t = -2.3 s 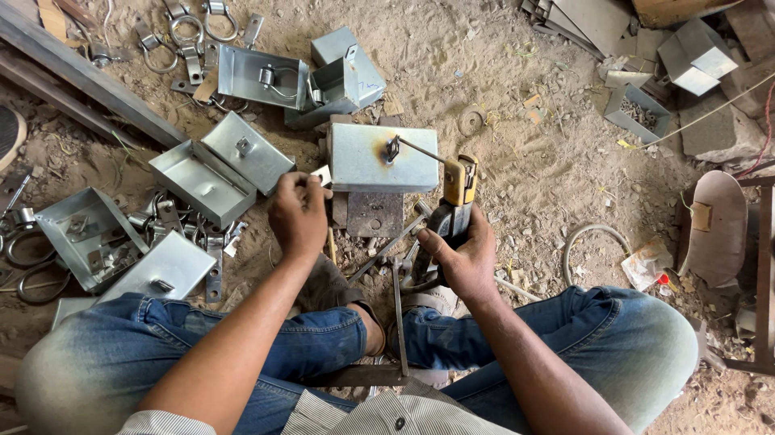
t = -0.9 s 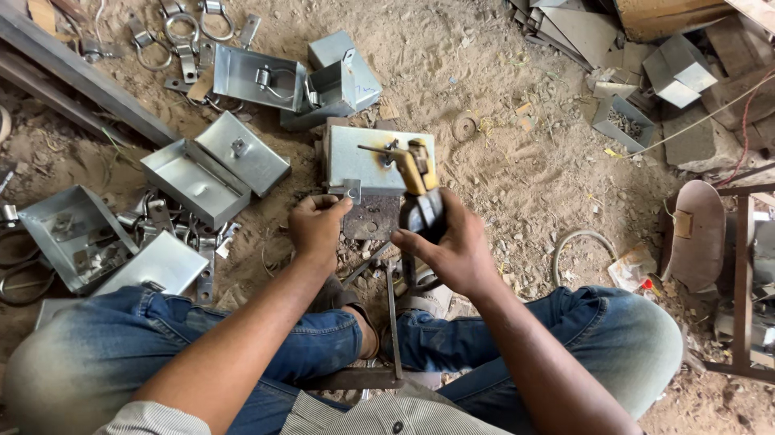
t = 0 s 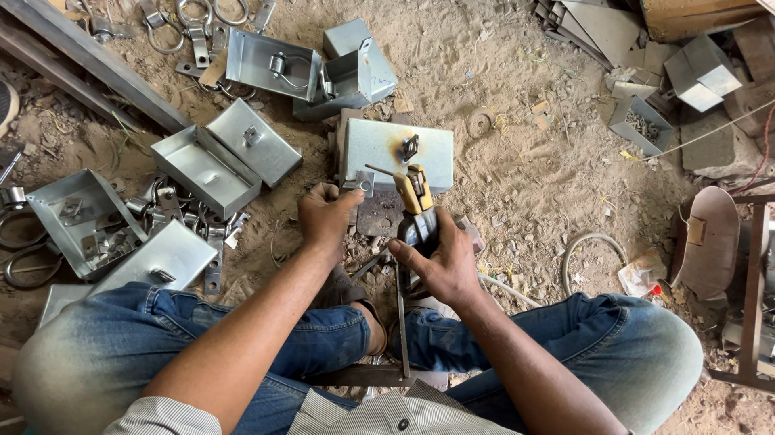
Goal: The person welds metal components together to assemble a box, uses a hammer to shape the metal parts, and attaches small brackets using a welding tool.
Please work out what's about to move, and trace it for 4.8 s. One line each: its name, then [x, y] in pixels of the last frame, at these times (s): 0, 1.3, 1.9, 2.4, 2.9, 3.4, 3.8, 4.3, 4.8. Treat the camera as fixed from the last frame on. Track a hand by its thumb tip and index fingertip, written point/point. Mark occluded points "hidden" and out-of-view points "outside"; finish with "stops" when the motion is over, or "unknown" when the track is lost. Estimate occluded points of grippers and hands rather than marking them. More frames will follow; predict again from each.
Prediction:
yellow and black welding electrode holder: [418, 213] [415, 214] [413, 215] [417, 214] [432, 215] [432, 220] [440, 221] [442, 228] [452, 228]
small metal bracket with a hole: [364, 184] [364, 185] [363, 185] [364, 184] [368, 175] [363, 173] [364, 170] [365, 175] [373, 168]
left hand: [358, 194]/[342, 199] [359, 195]/[340, 202] [356, 196]/[339, 203] [358, 194]/[339, 202] [358, 191]/[348, 199] [366, 187]/[366, 196] [363, 180]/[363, 190] [359, 181]/[363, 199] [365, 175]/[366, 191]
right hand: [389, 248]/[419, 227] [389, 248]/[416, 225] [387, 250]/[416, 227] [391, 246]/[415, 229] [402, 250]/[424, 228] [403, 259]/[423, 234] [412, 264]/[431, 239] [413, 266]/[434, 232] [420, 264]/[439, 238]

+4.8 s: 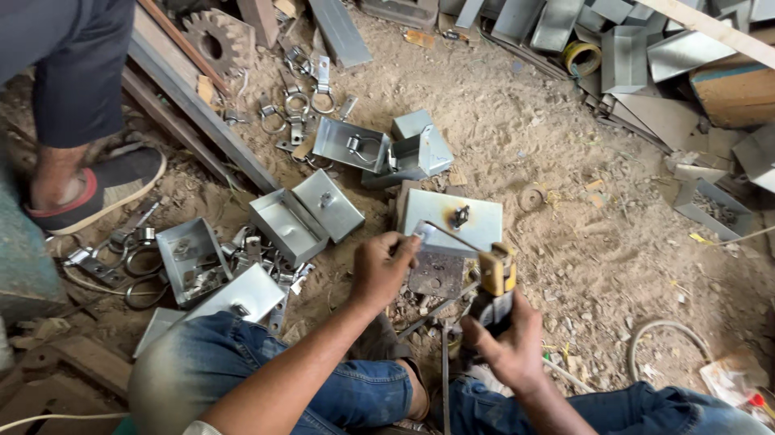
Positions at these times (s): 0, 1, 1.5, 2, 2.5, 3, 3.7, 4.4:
yellow and black welding electrode holder: [494, 291] [482, 294] [480, 291] [485, 293] [479, 292] [499, 284] [603, 301] [560, 306]
small metal bracket with a hole: [423, 232] [412, 233] [409, 236] [412, 238] [408, 235] [419, 236] [550, 248] [520, 278]
left hand: [415, 238]/[415, 252] [407, 243]/[407, 257] [403, 240]/[407, 262] [408, 243]/[411, 264] [405, 236]/[412, 263] [415, 246]/[412, 263] [347, 327]/[333, 353] [466, 334]/[458, 350]
right hand: [462, 323]/[482, 301] [457, 322]/[472, 292] [456, 326]/[471, 298] [460, 327]/[479, 308] [452, 322]/[470, 296] [475, 323]/[484, 283] [575, 305]/[585, 308] [538, 310]/[546, 318]

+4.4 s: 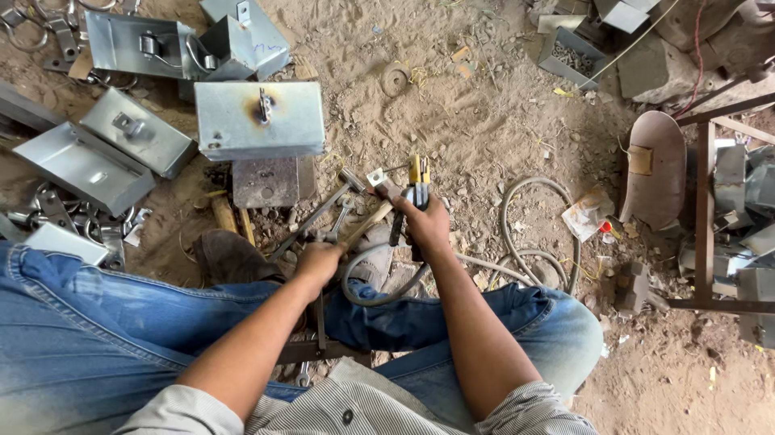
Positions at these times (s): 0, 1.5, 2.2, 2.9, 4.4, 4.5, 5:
yellow and black welding electrode holder: [418, 197] [401, 209] [393, 217] [401, 221] [410, 218] [412, 216] [420, 198]
small metal bracket with a hole: [377, 176] [364, 202] [357, 216] hidden [355, 211] [355, 211] hidden
left hand: [344, 245]/[340, 262] [337, 266]/[327, 266] [340, 234]/[334, 223] [338, 240]/[334, 244] [339, 208]/[340, 213] [340, 205]/[339, 209] [344, 214]/[342, 214]
right hand: [396, 206]/[409, 211] [380, 218]/[395, 223] [376, 220]/[387, 230] [392, 211]/[393, 226] [398, 211]/[401, 224] [401, 208]/[403, 222] [411, 187]/[413, 200]

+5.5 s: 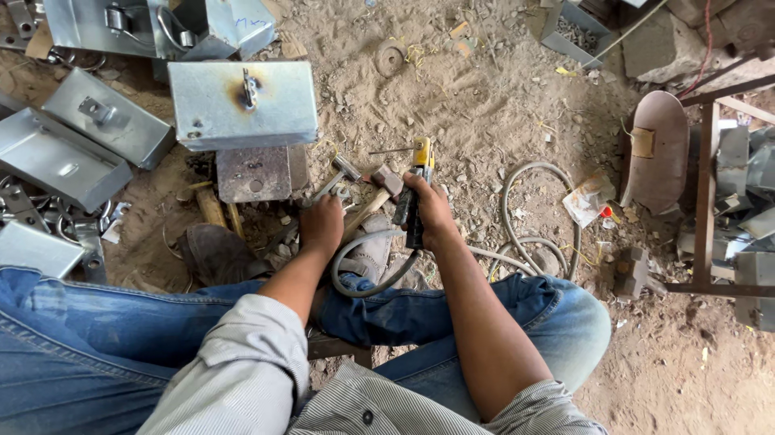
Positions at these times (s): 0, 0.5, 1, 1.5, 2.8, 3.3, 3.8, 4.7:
yellow and black welding electrode holder: [419, 187] [433, 170] [418, 163] [357, 174] [295, 184] [289, 187] stops
small metal bracket with a hole: hidden hidden [212, 152] [220, 157] [240, 162] stops
left hand: [337, 206]/[334, 206] [354, 211]/[349, 211] [208, 158]/[206, 159] [216, 171]/[212, 170] [236, 177]/[228, 180] stops
right hand: [408, 175]/[407, 188] [421, 164]/[420, 172] [392, 185]/[408, 172] [325, 213]/[353, 187] [265, 229]/[301, 201] stops

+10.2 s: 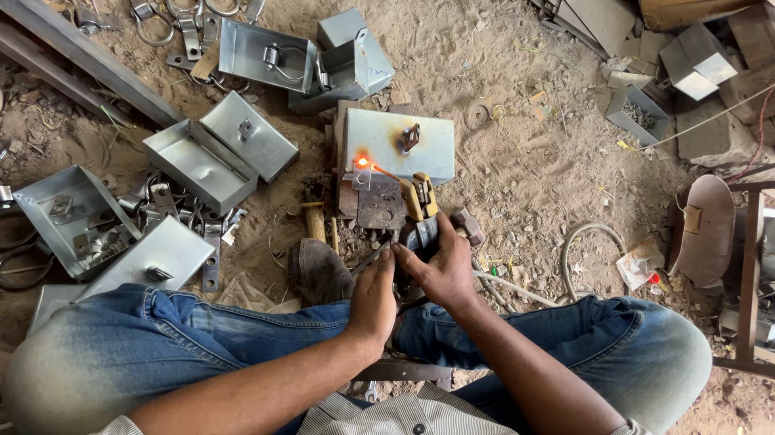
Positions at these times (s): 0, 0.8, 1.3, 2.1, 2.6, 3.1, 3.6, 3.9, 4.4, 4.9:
yellow and black welding electrode holder: [423, 217] [421, 218] [424, 220] [390, 236] [387, 230] [386, 231] [403, 223] [402, 226] [393, 228] [394, 227]
left hand: [384, 250]/[406, 250] [384, 252]/[408, 256] [389, 253]/[408, 255] [382, 261]/[400, 263] [382, 254]/[399, 260] [384, 253]/[394, 264] [400, 255]/[408, 251] [401, 253]/[411, 254] [394, 252]/[408, 258] [396, 254]/[402, 258]
right hand: [396, 248]/[415, 227] [395, 247]/[414, 226] [397, 243]/[418, 229] [385, 266]/[400, 227] [383, 261]/[402, 221] [380, 261]/[396, 231] [392, 248]/[411, 218] [395, 253]/[414, 220] [390, 258]/[406, 229] [375, 262]/[403, 233]

